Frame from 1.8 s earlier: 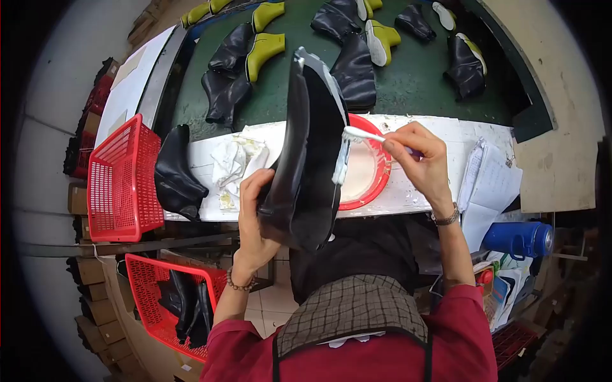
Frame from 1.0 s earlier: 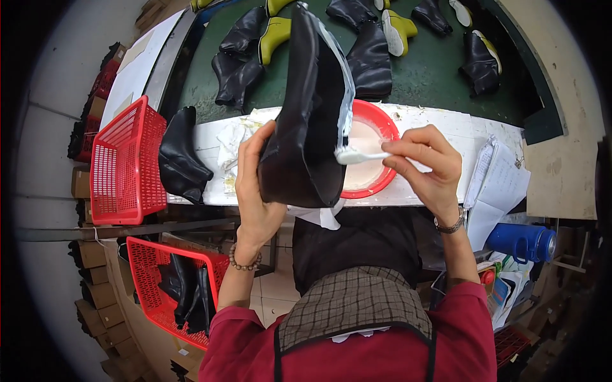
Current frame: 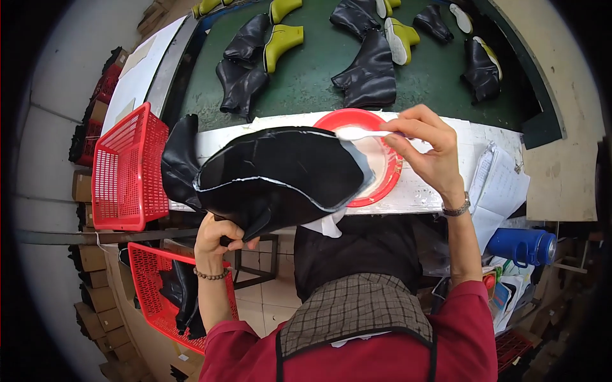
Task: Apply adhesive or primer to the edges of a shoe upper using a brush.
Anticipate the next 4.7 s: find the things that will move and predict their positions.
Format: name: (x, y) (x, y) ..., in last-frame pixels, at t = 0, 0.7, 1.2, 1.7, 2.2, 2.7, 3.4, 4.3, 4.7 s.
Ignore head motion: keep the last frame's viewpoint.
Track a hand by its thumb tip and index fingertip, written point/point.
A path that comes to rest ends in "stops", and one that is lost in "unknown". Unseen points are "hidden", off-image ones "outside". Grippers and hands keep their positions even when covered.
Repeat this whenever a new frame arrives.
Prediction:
white and purple toothbrush: (378, 134) (377, 140) (314, 152) (418, 152) (422, 161) (426, 158) (422, 163) (418, 170) (398, 166)
black boot upper with glued edge: (279, 180) (303, 198) (353, 230) (188, 110) (189, 84) (201, 88) stops
black leather boot upper: (179, 160) (179, 160) (179, 160) (179, 160) (179, 160) (157, 153) (161, 96) (218, 29) (218, 29)
left hand: (234, 238)/(257, 207) (245, 245)/(266, 227) (285, 252)/(313, 241) (187, 156)/(172, 124) (180, 108)/(178, 91) (172, 151)/(161, 136) (172, 143)/(176, 144) (233, 67)/(218, 63) (218, 92)/(219, 74)
right hand: (389, 139)/(388, 126) (388, 142)/(385, 133) (335, 147)/(326, 134) (427, 139)/(425, 153) (429, 147)/(422, 161) (433, 146)/(426, 161) (429, 146)/(424, 162) (424, 149)/(418, 168) (410, 157)/(409, 165)

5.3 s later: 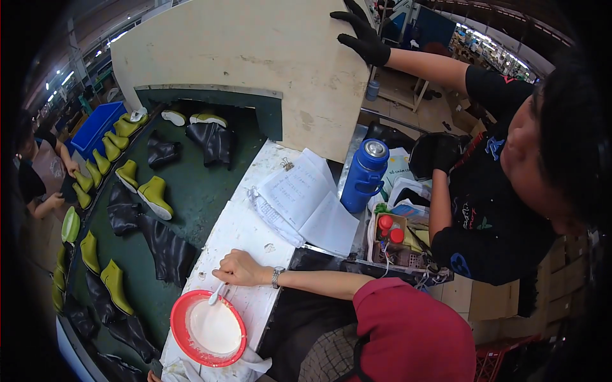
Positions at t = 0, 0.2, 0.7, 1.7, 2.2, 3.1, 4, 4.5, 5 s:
white and purple toothbrush: (218, 290) (217, 289) (213, 290) (214, 289) (212, 287) (201, 281) (225, 280) (247, 271) (248, 264)
left hand: (154, 368)/(149, 367) (154, 373)/(147, 373) (150, 372)/(148, 371) (149, 373)/(148, 371) (149, 373)/(146, 371) (155, 366)/(146, 366) (170, 379)/(159, 376) outside unknown
right hand: (217, 274)/(233, 277) (215, 273)/(232, 275) (213, 272)/(230, 275) (214, 272)/(230, 275) (212, 270)/(228, 275) (202, 270)/(210, 271) (219, 266)/(224, 269) (231, 261)/(236, 259) (235, 261)/(247, 253)

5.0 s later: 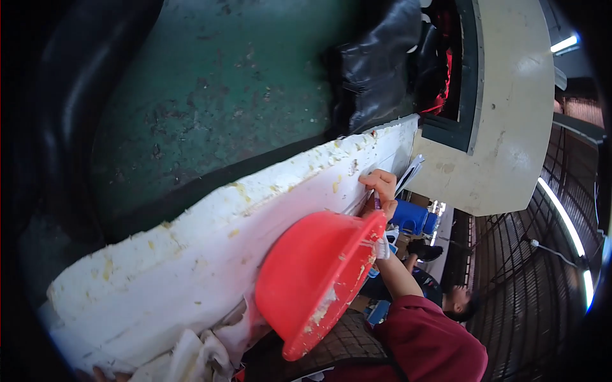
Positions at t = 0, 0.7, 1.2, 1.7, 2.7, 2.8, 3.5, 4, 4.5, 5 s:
white and purple toothbrush: (379, 212) (380, 227) (364, 218) (366, 218) (380, 228) (386, 230) (379, 209) (379, 205) (379, 203) (387, 221)
right hand: (391, 206)/(358, 178) (371, 185)/(352, 173) (367, 177)/(363, 163) (366, 177)/(365, 162) (375, 180)/(373, 162) (380, 179)/(377, 162) (402, 182)/(380, 160) (410, 182)/(386, 160) (413, 180)/(389, 158) (394, 170)/(381, 149)

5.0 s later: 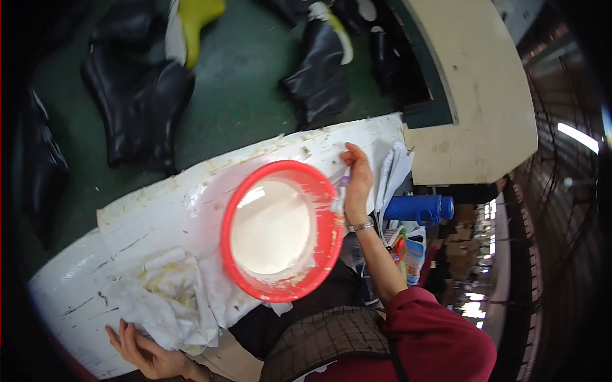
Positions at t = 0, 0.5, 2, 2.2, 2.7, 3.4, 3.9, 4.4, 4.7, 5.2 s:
white and purple toothbrush: (342, 189) (325, 187) (335, 178) (313, 180) (338, 188) stops
left hand: (133, 336)/(124, 325) (82, 244)/(65, 231) (65, 206)/(49, 181) (91, 277)/(74, 260) (117, 289)/(98, 270) (130, 284)/(109, 267) (119, 291)/(104, 274) (99, 294)/(80, 274) (91, 306)/(71, 289) (112, 289)/(102, 280)
right hand: (362, 158)/(348, 146) (342, 153)/(338, 147) (349, 158)/(348, 152) (337, 161)/(338, 151) (351, 171)/(350, 164) (356, 145)/(352, 138) (355, 171)/(355, 160) (373, 177)/(370, 168) (355, 176)/(355, 167) (357, 175)/(357, 166)

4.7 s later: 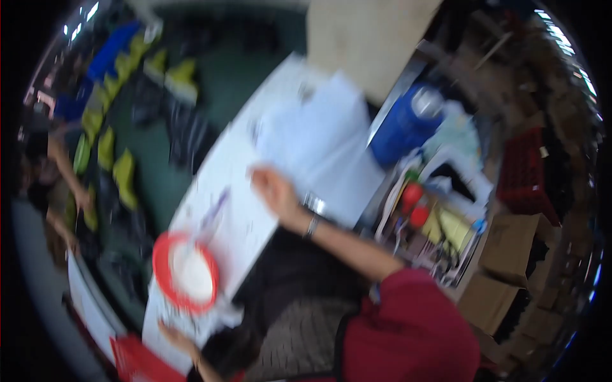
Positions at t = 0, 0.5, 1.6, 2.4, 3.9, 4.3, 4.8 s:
left hand: (171, 330)/(160, 324) (172, 317)/(166, 314) (174, 313)/(164, 312) (173, 313)/(167, 308) (177, 316)/(170, 310) (177, 317)/(167, 312) (177, 321)/(170, 316)
right hand: (250, 184)/(248, 174) (259, 177)/(256, 168) (250, 177)/(251, 171) (246, 180)/(249, 173) (247, 186)/(250, 179) (253, 187)/(256, 180) (259, 190)/(259, 183)

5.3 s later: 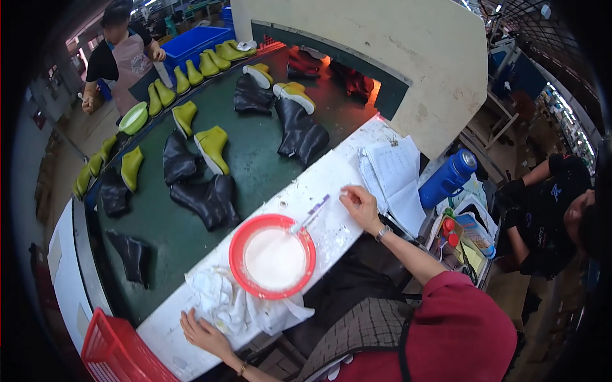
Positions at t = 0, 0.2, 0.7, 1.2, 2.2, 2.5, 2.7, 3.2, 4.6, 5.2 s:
white and purple toothbrush: (311, 213) (311, 213) (311, 213) (311, 213) (311, 213) (311, 213) (311, 213) (303, 223) (305, 217) (306, 214)
black zippered boot upper: (208, 200) (208, 200) (208, 200) (208, 200) (211, 196) (197, 205) (201, 246) (197, 216) stops
stacked black boot uppers: hidden hidden hidden hidden outside outside outside outside (191, 328) (192, 331)
left hand: (200, 321)/(190, 313) (199, 318)/(190, 309) (197, 318)/(188, 309) (203, 320)/(193, 311) (232, 206)/(208, 189) (222, 217)/(211, 201) (216, 264)/(207, 249) outside (204, 313)/(168, 312) (204, 312)/(169, 313)
right hand: (343, 199)/(345, 188) (344, 190)/(353, 167) (344, 194)/(349, 178) (347, 195)/(348, 182) (354, 193)/(353, 182) (347, 187)/(344, 178) (331, 180)/(327, 171) (314, 213)/(309, 205) (313, 209)/(313, 210) (315, 204)/(313, 207)

